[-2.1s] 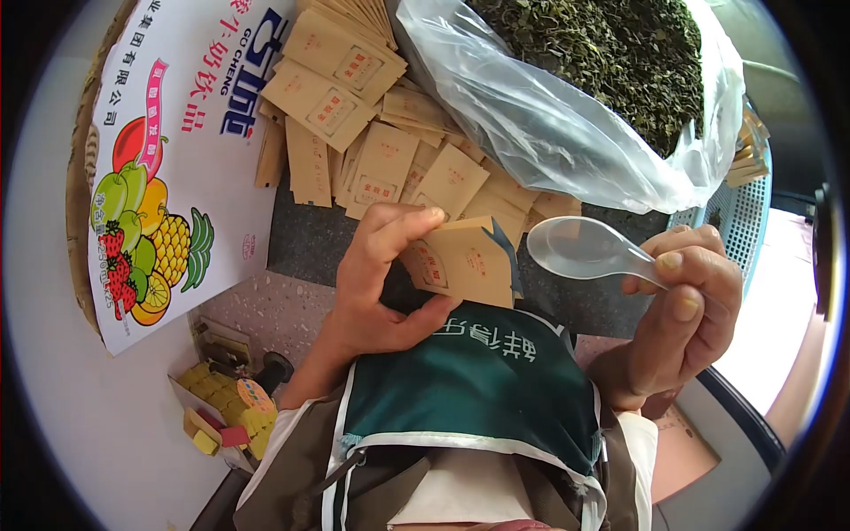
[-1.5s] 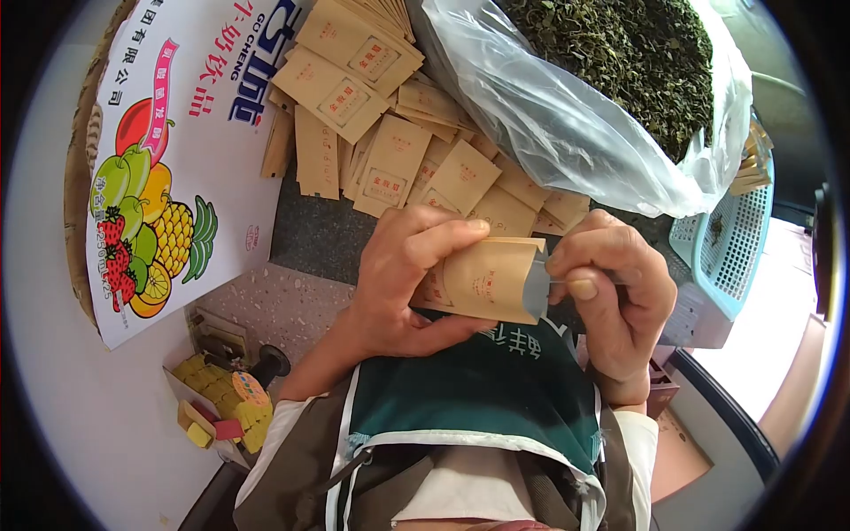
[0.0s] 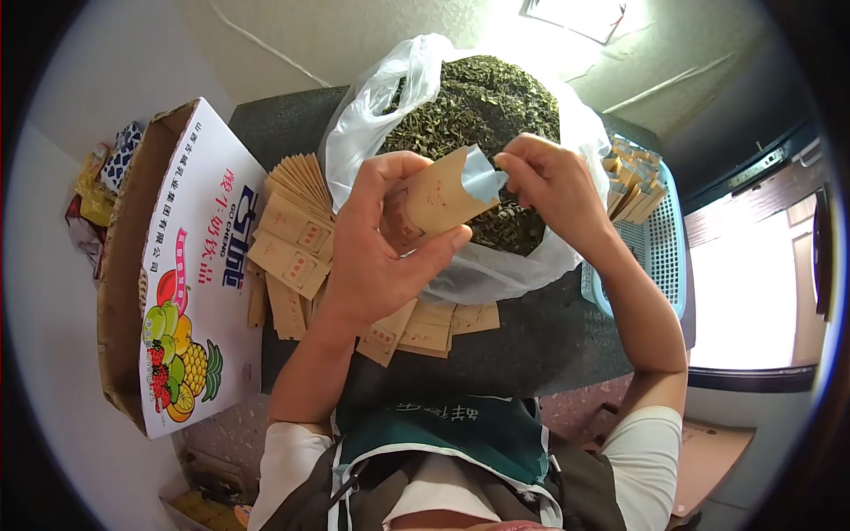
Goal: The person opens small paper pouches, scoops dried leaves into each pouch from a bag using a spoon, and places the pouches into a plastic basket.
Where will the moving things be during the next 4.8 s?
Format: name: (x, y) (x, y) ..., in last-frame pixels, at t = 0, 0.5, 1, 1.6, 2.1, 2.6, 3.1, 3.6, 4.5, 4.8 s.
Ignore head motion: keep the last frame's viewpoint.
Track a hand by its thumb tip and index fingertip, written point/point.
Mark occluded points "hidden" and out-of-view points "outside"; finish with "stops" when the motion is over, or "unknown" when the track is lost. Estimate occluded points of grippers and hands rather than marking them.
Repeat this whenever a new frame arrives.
clear plastic spoon: (502, 178) (527, 136) (518, 152) (497, 151) (539, 118) (482, 125) (582, 166) (668, 208) hidden hidden
brown paper pouch: (442, 199) (446, 177) (472, 176) (438, 154) (445, 160) (463, 154) (486, 128) (635, 121) (622, 213) (622, 210)
left hand: (460, 234)/(428, 164) (467, 203)/(436, 151) (485, 202)/(457, 155) (454, 179)/(419, 133) (450, 187)/(422, 135) (464, 189)/(430, 134) (444, 169)/(447, 139) (474, 205)/(481, 179) (402, 179)/(414, 141) (400, 182)/(410, 141)
right hand: (507, 160)/(509, 172) (563, 114)/(551, 126) (545, 141)/(534, 141) (507, 133)/(507, 140) (575, 90)/(560, 104) (528, 124)/(510, 113) (579, 109)/(564, 101) (656, 135)/(658, 139) (642, 210)/(640, 211) (642, 211)/(643, 197)

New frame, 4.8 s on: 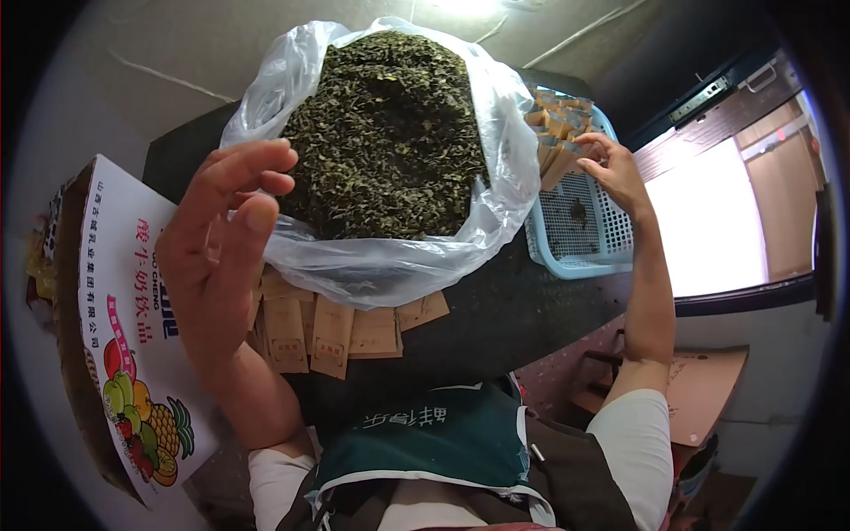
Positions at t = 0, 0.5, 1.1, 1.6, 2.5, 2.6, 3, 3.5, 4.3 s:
clear plastic spoon: hidden (562, 316) (457, 333) (432, 321) (407, 350) (413, 328) (428, 193) (431, 191) (444, 114)
brown paper pouch: (559, 163) (531, 181) (531, 181) hidden hidden hidden hidden hidden hidden
brown paper pouch: (331, 337) (331, 337) (328, 331) (345, 363) (368, 370) (364, 359) (369, 226) (335, 170) (345, 160)
left hand: (267, 202)/(276, 149) (244, 322)/(237, 300) (343, 350)/(305, 325) (381, 386)/(322, 330) (407, 385)/(347, 327) (408, 385)/(349, 319) (398, 248)/(358, 193) (365, 195)/(328, 144) (359, 181)/(324, 136)
right hand: (581, 160)/(579, 145) (626, 282)/(593, 266) (516, 285)/(477, 301) (484, 314)/(473, 297) (422, 328)/(414, 328) (425, 299)/(412, 309) (460, 152)/(447, 171) (433, 151)/(447, 166) (465, 66)/(457, 89)

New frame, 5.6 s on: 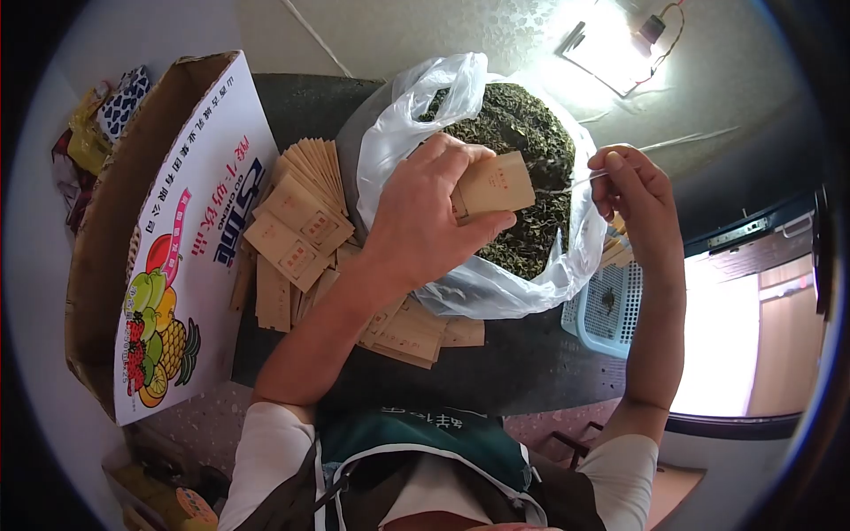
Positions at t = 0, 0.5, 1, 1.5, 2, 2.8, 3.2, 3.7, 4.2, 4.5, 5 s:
clear plastic spoon: (574, 185) (579, 164) (637, 230) hidden hidden hidden (672, 281) (557, 368) (536, 373) (536, 369) (543, 365)
brown paper pouch: (491, 187) (499, 187) (541, 200) (673, 230) (629, 264) (625, 263) stops
brown paper pouch: hidden hidden hidden hidden hidden hidden hidden hidden hidden (414, 339) (441, 360)
left hand: (499, 214)/(489, 158) (519, 218)/(501, 162) (528, 215)/(545, 206) (540, 240)/(553, 205) (524, 239)/(536, 198) (531, 253)/(531, 198) (518, 260)/(512, 189) (400, 345)/(396, 321) (415, 358)/(419, 350) (409, 353)/(411, 345) (442, 384)/(444, 380)
right hand: (608, 155)/(589, 165) (628, 182)/(617, 162) (595, 222)/(587, 201) (690, 243)/(687, 236) (643, 265)/(642, 264) (639, 258)/(638, 259) (683, 268)/(680, 256) (613, 325)/(574, 328) (587, 334)/(553, 340) (590, 330)/(557, 346) (594, 359)/(572, 353)

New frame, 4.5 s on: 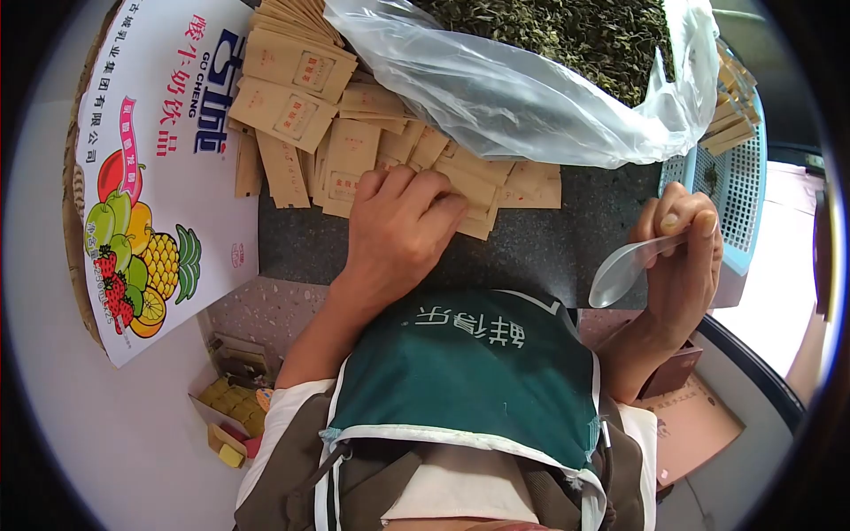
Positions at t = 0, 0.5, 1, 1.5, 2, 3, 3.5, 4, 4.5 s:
clear plastic spoon: (632, 262) (649, 264) (650, 254) (645, 254) (743, 81) outside outside outside outside
brown paper pouch: (458, 199) (464, 234) (475, 226) (553, 222) (590, 69) outside outside outside outside
left hand: (453, 218)/(453, 207) (479, 276)/(471, 275) (501, 280)/(504, 280) (579, 283)/(602, 139) (651, 102)/outside outside outside outside outside
right hand: (716, 216)/(666, 229) (732, 276)/(696, 250) (729, 269)/(705, 254) (678, 276)/(664, 245) unknown

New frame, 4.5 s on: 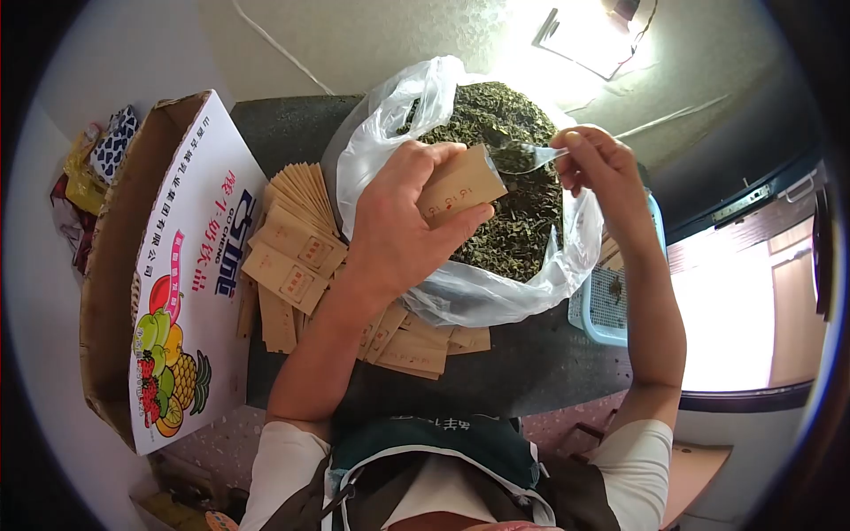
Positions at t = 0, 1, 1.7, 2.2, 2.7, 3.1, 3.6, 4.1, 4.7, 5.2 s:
clear plastic spoon: (534, 157) hidden (690, 279) (678, 300) (669, 315) (663, 324) (548, 366) (562, 356) (540, 366) (523, 347)
brown paper pouch: (460, 186) (461, 176) (679, 236) (641, 262) (630, 258) (615, 260) stops
brown paper pouch: hidden hidden hidden hidden hidden hidden (420, 355) (441, 378) (451, 371) (469, 358)
left hand: (477, 208)/(461, 154) (472, 184)/(490, 163) (542, 275)/(535, 173) (530, 273)/(512, 167) (532, 269)/(506, 164) (491, 304)/(445, 180) (413, 375)/(413, 340) (445, 400)/(442, 352) (465, 400)/(456, 340) (478, 385)/(476, 325)
right hand: (569, 136)/(552, 147) (612, 159)/(598, 148) (683, 214)/(679, 204) (652, 254)/(650, 252) (641, 251)/(641, 248) (706, 285)/(692, 283) (601, 318)/(559, 328) (614, 325)/(581, 339) (579, 360)/(562, 356) (567, 310)/(539, 324)

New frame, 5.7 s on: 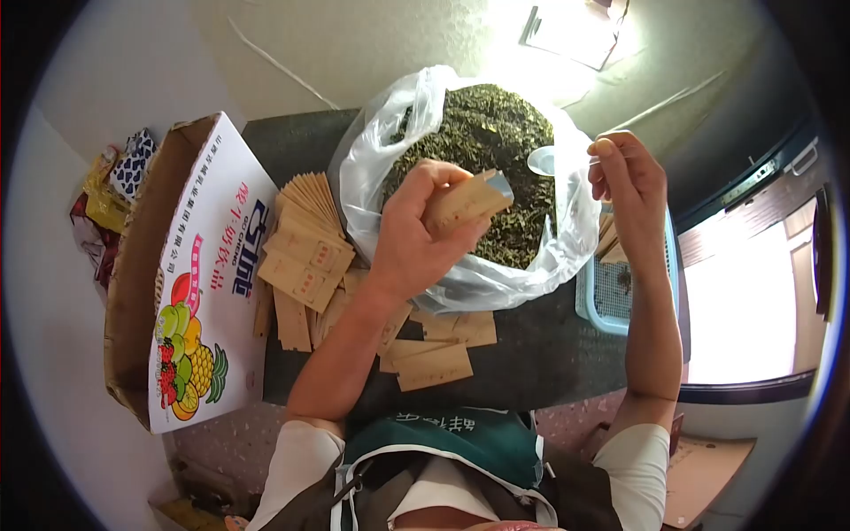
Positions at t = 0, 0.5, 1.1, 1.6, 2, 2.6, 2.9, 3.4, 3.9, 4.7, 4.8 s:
clear plastic spoon: (558, 159) (502, 162) (533, 161) (533, 143) (505, 154) (507, 171) (524, 133) (582, 233) (680, 245) hidden hidden
brown paper pouch: (467, 203) (464, 190) (468, 189) (464, 186) (456, 181) (466, 190) (457, 182) (479, 189) (623, 182) (614, 244) (614, 242)
left hand: (484, 226)/(469, 188) (478, 215)/(460, 168) (486, 213)/(462, 168) (483, 210)/(458, 166) (477, 205)/(448, 158) (483, 214)/(457, 166) (480, 206)/(454, 161) (439, 186)/(502, 172) (496, 237)/(497, 161) (483, 238)/(478, 160) unknown
right hand: (595, 144)/(583, 154) (508, 140)/(497, 152) (554, 134)/(540, 152) (552, 143)/(546, 144) (517, 136)/(506, 150) (527, 156)/(512, 166) (574, 147)/(553, 130) (566, 172)/(551, 158) (665, 187)/(658, 176) (633, 241)/(628, 238) (631, 240)/(627, 237)

